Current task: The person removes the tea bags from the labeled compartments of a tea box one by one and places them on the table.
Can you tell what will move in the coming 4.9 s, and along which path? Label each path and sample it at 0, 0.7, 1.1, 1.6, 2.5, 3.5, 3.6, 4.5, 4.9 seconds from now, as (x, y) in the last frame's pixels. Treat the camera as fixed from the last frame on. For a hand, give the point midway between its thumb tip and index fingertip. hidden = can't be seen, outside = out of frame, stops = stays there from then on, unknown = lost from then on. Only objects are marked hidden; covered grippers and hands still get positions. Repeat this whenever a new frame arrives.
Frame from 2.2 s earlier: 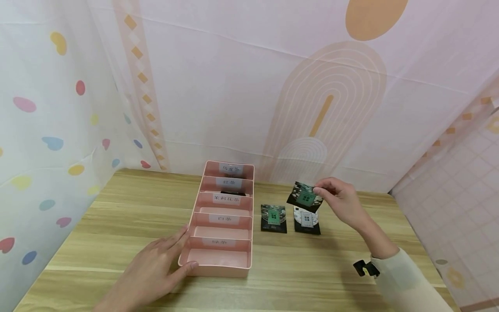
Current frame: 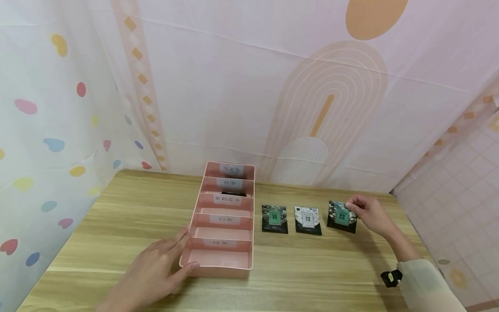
right hand: (334, 206) (329, 208) (326, 210) (326, 212) (326, 204) (305, 193) (302, 192) (275, 191) (261, 190)

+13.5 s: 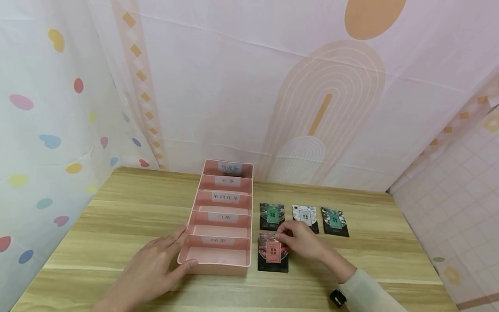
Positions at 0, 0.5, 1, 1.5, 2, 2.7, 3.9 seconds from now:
right hand: (264, 237) (264, 240) (264, 239) (265, 237) (264, 225) (260, 206) (233, 173)

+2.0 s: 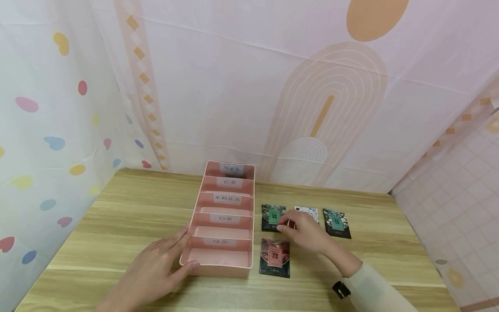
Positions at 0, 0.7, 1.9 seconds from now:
right hand: (266, 227) (261, 207) (235, 175)

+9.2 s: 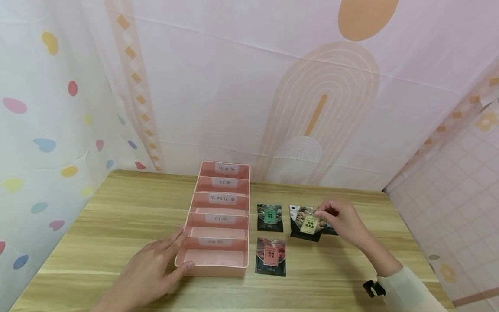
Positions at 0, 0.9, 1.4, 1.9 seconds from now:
yellow and black tea bag packet: (309, 225) (312, 248) (312, 253) (312, 256)
right hand: (304, 215) (304, 234) (301, 238) (300, 240)

